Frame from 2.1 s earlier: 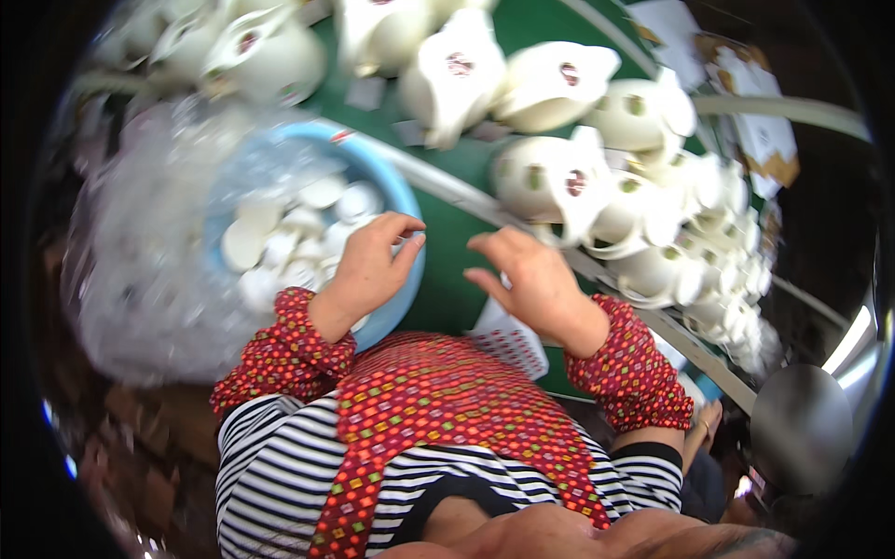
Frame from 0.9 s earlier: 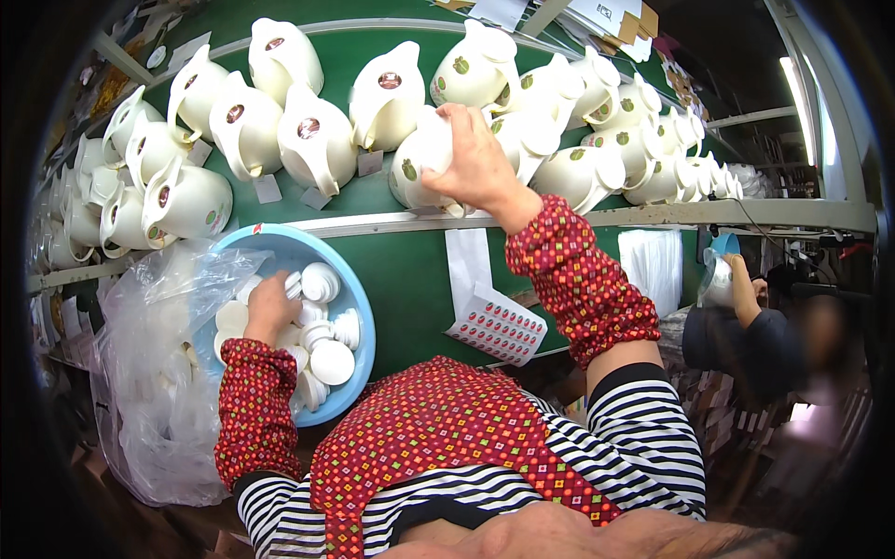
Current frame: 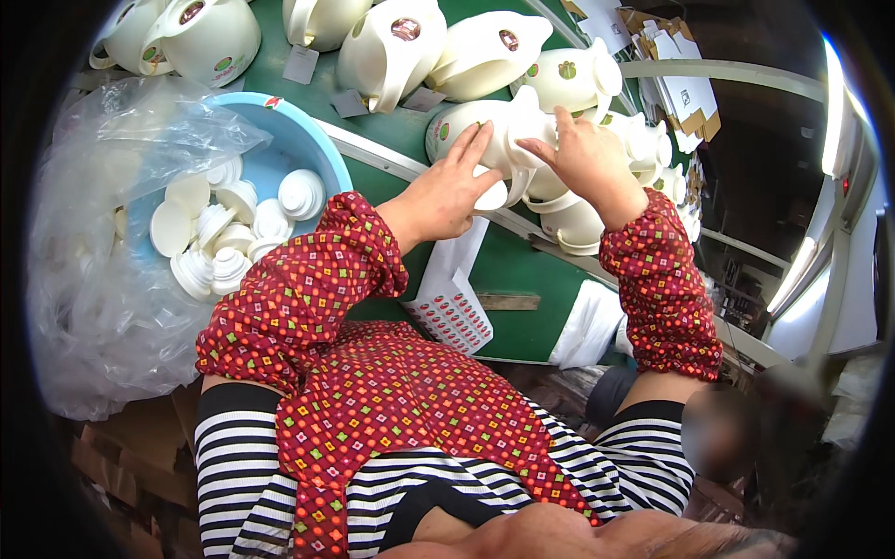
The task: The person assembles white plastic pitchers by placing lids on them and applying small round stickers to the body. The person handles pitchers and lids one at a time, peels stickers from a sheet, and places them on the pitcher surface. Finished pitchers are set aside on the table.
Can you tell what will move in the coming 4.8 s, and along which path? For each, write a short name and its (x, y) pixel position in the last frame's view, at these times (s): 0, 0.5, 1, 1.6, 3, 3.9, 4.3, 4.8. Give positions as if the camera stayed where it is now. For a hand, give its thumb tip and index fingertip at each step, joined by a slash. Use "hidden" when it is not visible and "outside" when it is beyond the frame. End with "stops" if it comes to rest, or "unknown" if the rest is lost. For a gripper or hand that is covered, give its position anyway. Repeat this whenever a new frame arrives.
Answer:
white plastic pitcher: (485, 53) (485, 53) (485, 53) (485, 53) (498, 57) (526, 66) stops
white round lid: (531, 136) (529, 138) (530, 132) (552, 145) stops
white round lid: (488, 190) (490, 196) (493, 181) hidden (529, 48) (556, 61) stops
left hand: (460, 210)/(503, 175) (460, 212)/(502, 178) (470, 209)/(499, 166) (496, 92)/(493, 37) (476, 91)/(462, 73) (224, 195)/(219, 181) (242, 211)/(229, 184) (255, 198)/(247, 183)
right hand: (531, 155)/(543, 106) (535, 172)/(525, 114) (503, 138)/(547, 115) (526, 76)/(542, 30) (503, 47)/(553, 47) (261, 213)/(244, 199) (295, 211)/(281, 188) (480, 38)/(480, 18)

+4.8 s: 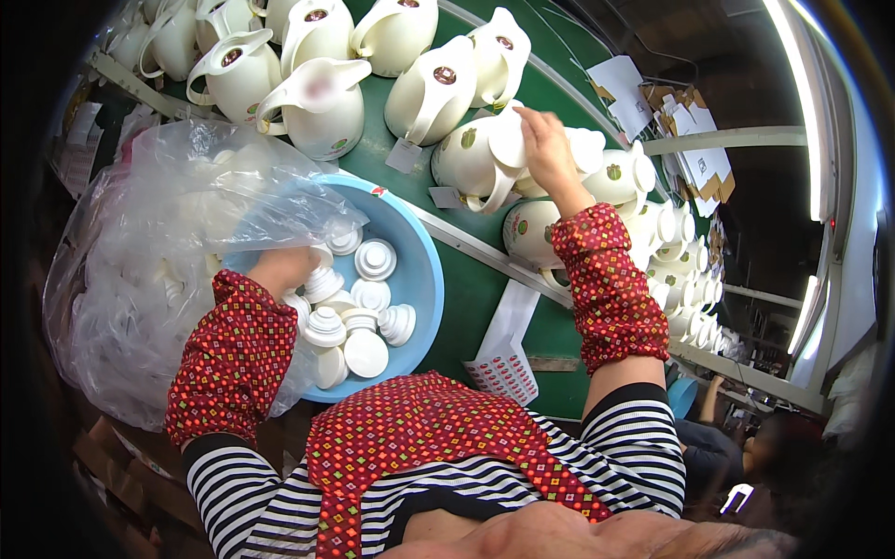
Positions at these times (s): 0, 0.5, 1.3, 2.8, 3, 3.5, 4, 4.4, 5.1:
white round lid: hidden (317, 257) (502, 240) (529, 40) (523, 44) stops
white round lid: hidden hidden (456, 267) (430, 236) (426, 234) (426, 226) (427, 221) (429, 219) (421, 217)
left hand: (316, 260)/(308, 244) (310, 266)/(311, 240) (492, 245)/(497, 215) (424, 189)/(461, 208) (423, 192)/(457, 208) (426, 185)/(458, 199) (432, 182)/(460, 191) (430, 180)/(459, 193) (425, 181)/(452, 189)
right hand: (523, 127)/(522, 107) (532, 167)/(502, 127) (527, 174)/(505, 122) (527, 58)/(522, 20) (529, 70)/(506, 29) (516, 47)/(511, 20) (518, 61)/(509, 20) (509, 56)/(514, 27) (510, 57)/(523, 28)

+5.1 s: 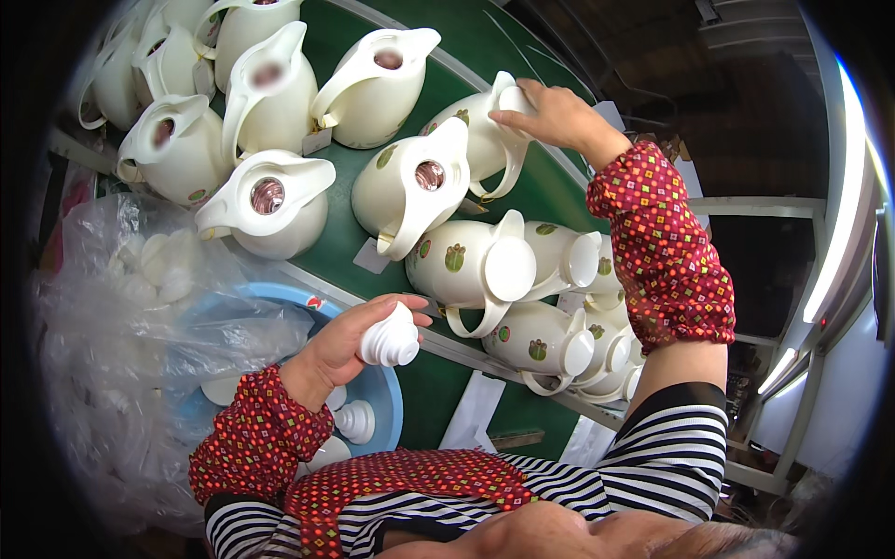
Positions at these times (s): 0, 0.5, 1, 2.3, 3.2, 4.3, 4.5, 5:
white plastic pitcher: (408, 187) (408, 187) (408, 187) (407, 189) (406, 191) (457, 218) stops
white round lid: (515, 106) (516, 110) (511, 113) (527, 121) stops
white round lid: (389, 337) (388, 335) (377, 313) (453, 165) (451, 171) (487, 203) stops
sheet of red round stickers: (469, 456) (469, 456) (469, 456) (469, 456) (469, 456) (469, 456) (467, 458) (500, 471)
left hand: (393, 297)/(423, 301) (391, 295)/(422, 299) (363, 267)/(408, 279) (430, 247)/(400, 217) (435, 249)/(409, 241) (461, 435)/(477, 399) (453, 446)/(477, 422) (478, 462)/(474, 457)
right hand: (502, 130)/(520, 88) (517, 127)/(521, 96) (507, 143)/(503, 90) (460, 201)/(452, 131) (469, 198)/(443, 142) (484, 457)/(514, 429) (478, 466)/(506, 444) (518, 475)/(521, 469)

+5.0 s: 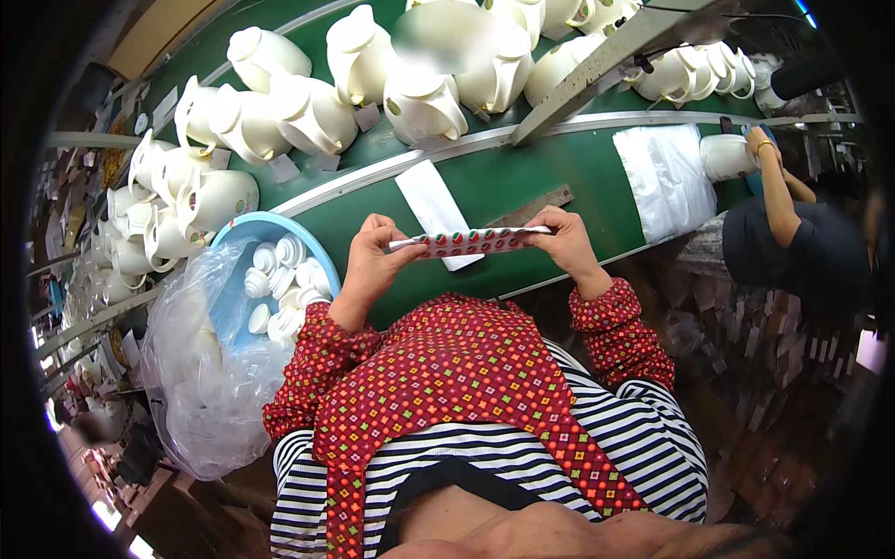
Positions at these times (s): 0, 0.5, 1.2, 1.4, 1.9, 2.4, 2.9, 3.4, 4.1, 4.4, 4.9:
white plastic pitcher: (359, 56) (359, 56) (359, 56) (359, 56) (359, 56) (359, 56) (359, 56) (359, 56) (382, 58) (354, 16) (381, 236)
white round lid: (352, 31) (352, 31) (352, 31) (352, 31) (352, 31) (352, 31) (352, 31) (352, 31) (380, 25) outside hidden
sheet of red round stickers: (468, 243) (397, 292) (370, 331) (371, 332) (377, 316) (411, 246) stops
small round red-green sticker: hidden hidden hidden hidden (376, 285) (462, 255) (513, 269) (511, 279) (505, 301) (515, 282) (367, 402)
left hand: (417, 245)/(409, 243) (367, 284)/(358, 289) (334, 302)/(340, 310) (334, 299)/(340, 308) (333, 281)/(339, 295) (370, 219)/(359, 214) (404, 79)/(408, 40) (294, 123)/(320, 67) (386, 55)/(407, 10) (354, 15)/outside (372, 157)/(377, 159)
right hand: (521, 241)/(521, 232) (427, 285)/(414, 251) (372, 311)/(338, 291) (375, 303)/(331, 281) (390, 282)/(352, 239) (472, 256)/(491, 193) (520, 271)/(552, 220) (519, 278)/(549, 229) (516, 300)/(551, 255) (527, 279)/(567, 229) (398, 401)/(393, 244)

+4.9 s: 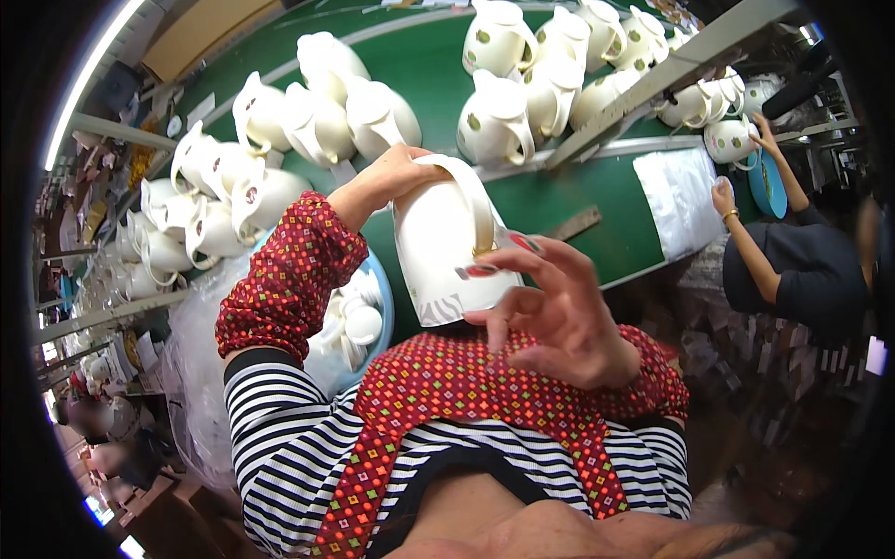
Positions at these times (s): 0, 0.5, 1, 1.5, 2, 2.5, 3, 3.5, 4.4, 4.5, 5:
white plastic pitcher: (447, 245) (448, 290) (445, 295) (442, 295) (437, 232) (445, 49) (437, 58) stops
white plastic pitcher: (383, 120) (383, 120) (383, 120) (383, 120) (383, 120) (383, 120) (383, 120) (403, 147) (438, 287) stops
white round lid: hidden hidden hidden hidden hidden (419, 16) (428, 34) stops
white round lid: (366, 101) (366, 101) (366, 101) (366, 101) (366, 101) (362, 105) (357, 109) (353, 113) hidden hidden hidden
small round red-green sticker: (495, 358) (482, 359) (463, 363) (457, 355) (468, 295) hidden hidden hidden hidden hidden hidden
small round red-green sticker: hidden hidden hidden hidden hidden hidden hidden (549, 264) (448, 347) (447, 346) (463, 338)
left hand: (449, 170)/(446, 174) (443, 221)/(454, 215) (436, 227)/(449, 219) (434, 226)/(445, 219) (418, 153)/(416, 129) (448, 47)/(441, 0) (373, 140)/(399, 68) (386, 134)/(382, 88) (422, 229)/(457, 209) stops
right hand: (514, 361)/(534, 218) (488, 359)/(492, 255) (472, 364)/(456, 277) (461, 353)/(457, 305) (503, 313)/(568, 207) (555, 286)/(609, 227) (567, 280)/(610, 227) (556, 269)/(561, 255) (459, 348)/(436, 268) (458, 346)/(432, 270) (452, 325)/(471, 233)

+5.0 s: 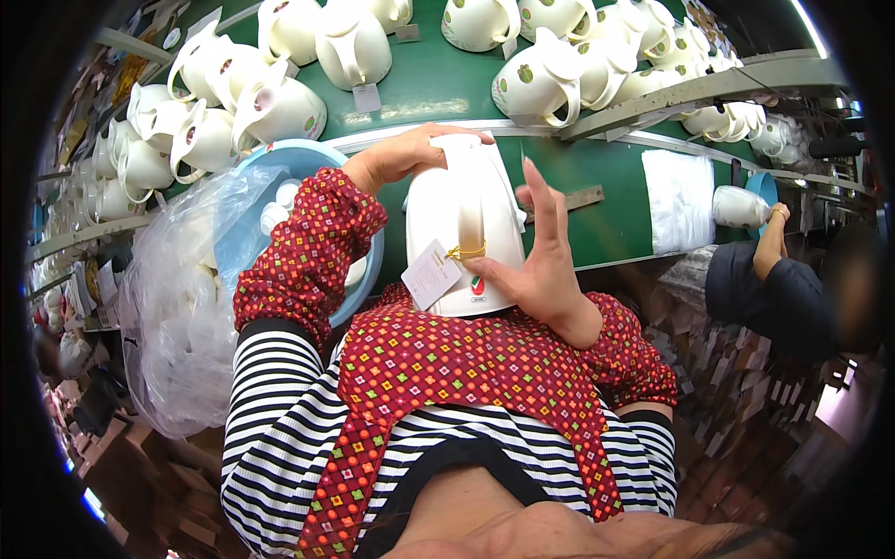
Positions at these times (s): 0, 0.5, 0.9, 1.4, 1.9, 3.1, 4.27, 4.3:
white plastic pitcher: (463, 226) (470, 96) (473, 65) stops
white plastic pitcher: (352, 46) (352, 46) (352, 46) (363, 47) (407, 101) (421, 243) (401, 56) (397, 53)
white round lid: hidden (449, 33) (468, 28) (483, 32) stops
white round lid: (344, 18) (344, 18) (344, 18) (344, 20) (381, 39) hidden (388, 30) (389, 28)
sheet of red round stickers: (495, 200) (495, 200) (495, 200) (495, 200) (495, 200) (495, 200) (447, 201) (447, 202)
small round red-green sticker: (477, 286) (490, 141) hidden hidden hidden hidden hidden hidden
small round red-green sticker: hidden (573, 167) (559, 168) (533, 234) (429, 256) (456, 297) hidden hidden
left hand: (456, 165)/(490, 149) (459, 80)/(467, 26) (477, 81)/(494, 21) (340, 62)/(368, 7) (408, 63)/(389, 25) (418, 187)/(454, 159) (394, 51)/(405, 4) (398, 50)/(406, 3)
right hand: (476, 269)/(524, 172) (512, 269)/(573, 177) (526, 248)/(562, 178) (543, 238)/(546, 230) (450, 264)/(445, 251) (457, 310)/(459, 289) (468, 228)/(480, 191) (468, 227)/(481, 189)

